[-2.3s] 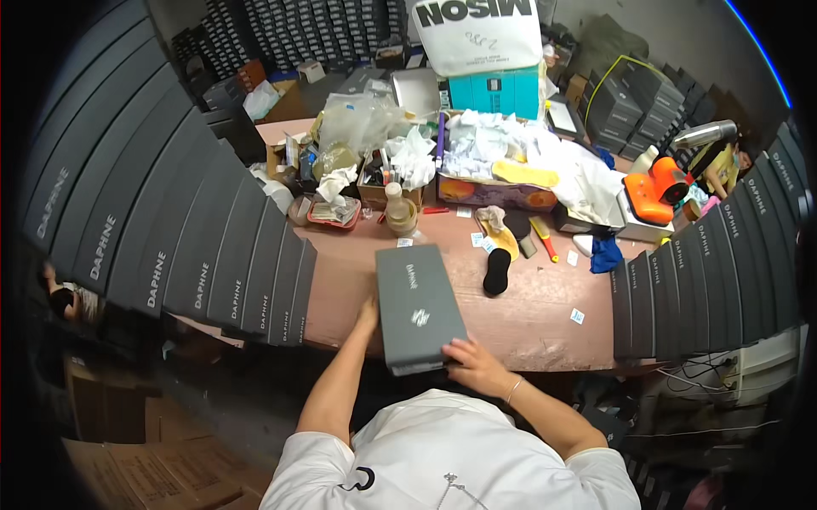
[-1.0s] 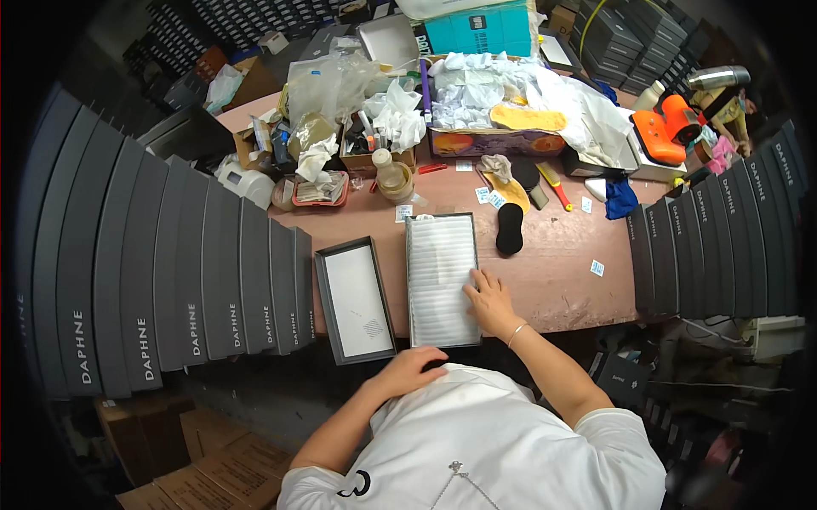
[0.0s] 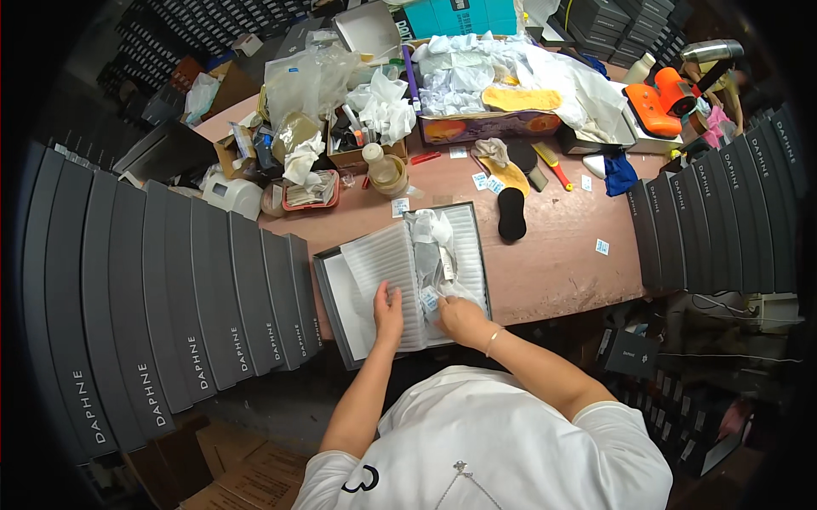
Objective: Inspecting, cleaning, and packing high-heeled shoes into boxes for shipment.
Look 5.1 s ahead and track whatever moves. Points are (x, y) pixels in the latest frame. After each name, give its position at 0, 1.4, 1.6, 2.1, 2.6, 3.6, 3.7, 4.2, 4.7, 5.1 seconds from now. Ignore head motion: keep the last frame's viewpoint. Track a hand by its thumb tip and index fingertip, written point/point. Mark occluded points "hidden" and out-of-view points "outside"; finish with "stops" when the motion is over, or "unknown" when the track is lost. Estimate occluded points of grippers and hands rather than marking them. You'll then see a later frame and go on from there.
ribbed white foam sheet: (389, 283) (415, 260) stops
black high-heeled shoe: hidden (417, 273) (380, 272) (442, 280) (462, 242) (420, 337) (418, 336) (425, 341) (426, 334) (408, 316)
white translucent shoe bag: (435, 255) (406, 273) (372, 268) (377, 307) (341, 276) (350, 266) stops
crumpled paper wad: hidden hidden hidden hidden hidden (404, 308) (402, 310) (413, 319) (430, 266) (430, 266)
left hand: (398, 292)/(386, 281) (375, 287)/(381, 278) (335, 287)/(343, 281) (294, 311)/(310, 297) (350, 305)/(334, 273) (376, 319)/(418, 312) (371, 319)/(419, 315) (385, 323)/(419, 308) (382, 313)/(421, 303) (363, 299)/(404, 285)
right hand: (436, 317)/(443, 305) (426, 285)/(420, 286) (450, 284)/(448, 272) (463, 292)/(465, 275) (514, 252)/(511, 238) (420, 320)/(396, 284) (432, 333)/(408, 296) (419, 331)/(401, 287) (423, 314)/(422, 310) (405, 322)/(402, 312)

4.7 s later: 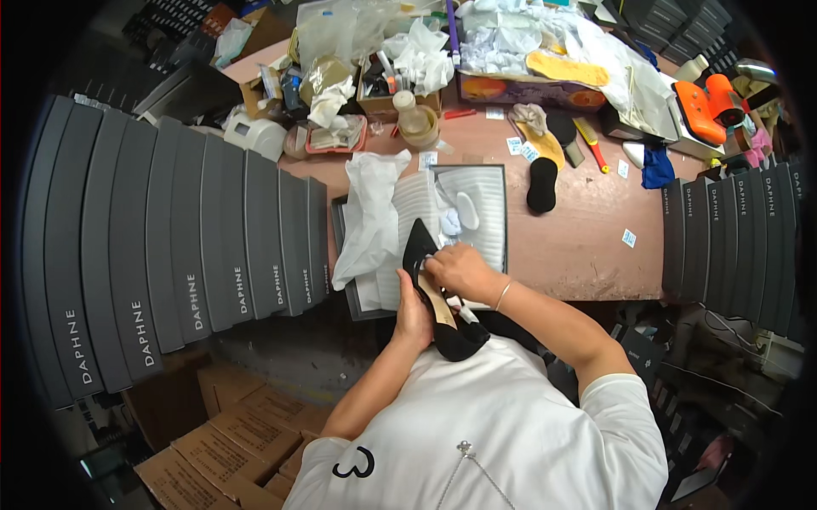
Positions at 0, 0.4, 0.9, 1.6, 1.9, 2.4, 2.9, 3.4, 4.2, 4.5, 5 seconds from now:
black high-heeled shoe: (438, 296) (422, 275) (432, 292) (416, 307) (426, 286) (436, 285) (423, 274) (437, 283) (421, 290) (404, 276) (418, 268)
crumpled paper wad: (449, 223) (449, 223) (449, 223) (449, 223) (449, 223) (449, 223) (449, 223) (449, 223) (449, 223) (458, 222) (429, 249)
white toe shaper insert: (467, 210) (467, 210) (467, 210) (467, 210) (467, 210) (467, 210) (464, 215) (434, 267) (408, 260) (398, 258) (409, 245)
left hand: (396, 267)/(438, 262) (378, 249)/(423, 241) (382, 225)/(408, 235) (368, 244)/(391, 249) (380, 261)/(427, 254) (399, 270)/(435, 263) (409, 265)/(427, 267) (412, 267)/(435, 269) (405, 274)/(417, 269) (387, 267)/(415, 274) (396, 254)/(424, 255)
right hand: (438, 275)/(438, 269) (418, 280)/(417, 269) (387, 282)/(417, 278) (407, 308)/(399, 312) (460, 253)/(459, 244) (421, 274)/(423, 264) (466, 227)/(471, 218) (433, 282)/(430, 254) (405, 270)/(384, 233) (457, 232)/(457, 211) (425, 257)/(430, 237)

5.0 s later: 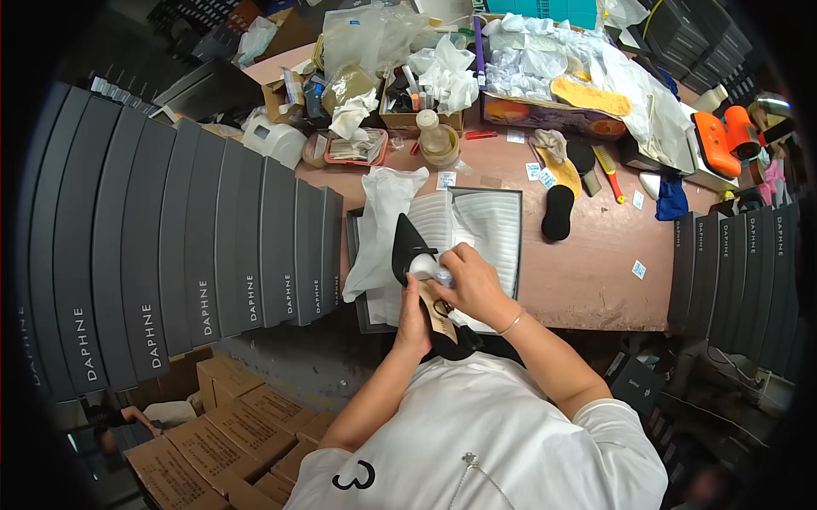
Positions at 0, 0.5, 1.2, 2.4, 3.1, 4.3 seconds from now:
ribbed white foam sheet: (453, 229) (453, 229) (453, 229) (478, 270) (498, 267) (498, 267)
black high-heeled shoe: (430, 291) (439, 305) (453, 315) (377, 259) stops
black high-heeled shoe: hidden hidden hidden hidden (492, 261) (459, 284)
white translucent shoe bag: hidden hidden hidden (489, 235) (494, 269) (456, 285)
left hand: (409, 274)/(436, 277) (404, 283)/(444, 283) (426, 288)/(459, 293) (520, 314)/(514, 279) (479, 274)/(501, 271) (422, 265)/(418, 250)
right hand: (437, 279)/(443, 260) (441, 286)/(449, 254) (447, 295)/(443, 278) (542, 263)/(537, 243) (503, 217)/(504, 203) (499, 320)/(492, 283)

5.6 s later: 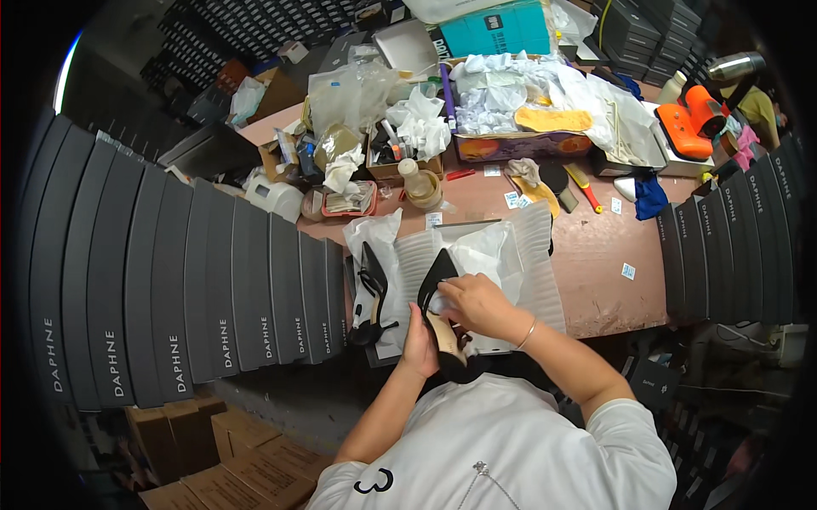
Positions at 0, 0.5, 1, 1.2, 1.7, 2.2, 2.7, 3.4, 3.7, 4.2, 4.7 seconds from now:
black high-heeled shoe: (446, 316) (445, 332) (440, 324) (412, 319) (435, 336) (428, 326) (448, 326) (445, 349) (433, 346) (422, 339) (447, 311)
crumpled paper wad: (438, 302) (438, 316) (434, 305) (460, 284) (471, 297) stops
white toe shaper insert: hidden hidden hidden (448, 281) (460, 267) stops
left hand: (407, 303)/(454, 305) (412, 318)/(446, 315) (408, 314)/(441, 312) (387, 312)/(420, 309) (399, 322)/(431, 315) (396, 321)/(419, 305) (414, 318)/(446, 309) (405, 291)/(416, 289) (391, 285)/(405, 288) (383, 285)/(401, 289) (398, 273)/(418, 278)
right hand: (448, 316)/(443, 293) (443, 328)/(434, 285) (440, 308)/(438, 294) (464, 296)/(463, 283) (432, 321)/(434, 316) (399, 318)/(415, 309) (416, 308)/(418, 307) (427, 348)/(431, 341) (397, 342)/(409, 334) (445, 328)/(434, 316) (419, 307)/(417, 298)

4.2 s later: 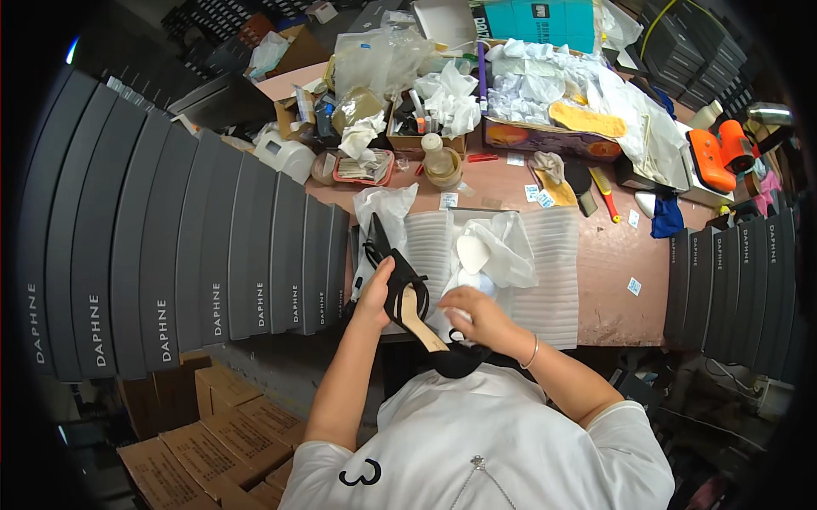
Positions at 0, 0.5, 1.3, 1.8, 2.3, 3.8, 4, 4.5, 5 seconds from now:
black high-heeled shoe: (423, 319) (452, 294) (408, 309) (451, 320) (434, 309) (447, 314) (444, 313) (450, 316) (458, 322)
crumpled paper wad: (477, 284) (477, 284) (477, 284) (477, 284) (472, 280) (443, 296) (441, 299) (445, 301) (453, 305)
white toe shaper insert: (472, 252) (472, 252) (473, 245) (446, 287) (424, 290) hidden hidden hidden hidden
left hand: (390, 257)/(408, 264) (407, 246)/(427, 255) (403, 303)/(414, 303) (420, 302)/(442, 297) (415, 296)/(432, 296) (427, 301)/(445, 306) (427, 300)/(448, 307) (434, 306)/(452, 311) (439, 306)/(460, 317)
right hand: (449, 312)/(439, 298) (424, 286)/(423, 275) (474, 279)/(461, 260) (441, 309)/(440, 302) (473, 287)/(473, 273) (448, 313)/(444, 296) (445, 308)/(450, 294) (457, 316)/(455, 302) (459, 314)/(458, 303)

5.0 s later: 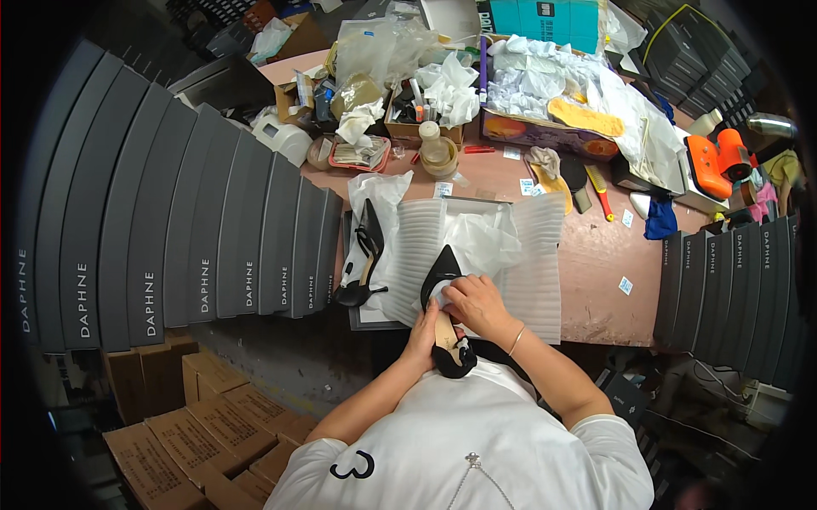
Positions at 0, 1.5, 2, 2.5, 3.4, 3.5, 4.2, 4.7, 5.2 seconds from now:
black high-heeled shoe: (365, 252) (365, 252) (396, 254) (380, 242) (423, 274) (413, 273) (433, 251) (437, 246) (419, 302)
black high-heeled shoe: (447, 314) (460, 284) (463, 278) (472, 259) (468, 282) (462, 278) (485, 241) stops
black oval cleaning sponge: hidden hidden hidden hidden (559, 203) (559, 203) (549, 219) (514, 168) (449, 267)
left hand: (429, 297)/(449, 308) (428, 287)/(426, 276) (381, 284)/(391, 263) (374, 262)/(378, 240) (429, 274)/(436, 275) (420, 269)/(427, 273) (438, 259)/(447, 258) (454, 254)/(458, 250) (440, 315)/(442, 310)
right hand: (449, 305)/(448, 294) (467, 262)/(469, 232) (469, 301)/(454, 288) (474, 282)/(469, 270) (471, 275)/(465, 289) (470, 268)/(472, 274) (540, 239)/(551, 221) (534, 200)/(525, 178) (476, 291)/(451, 277)

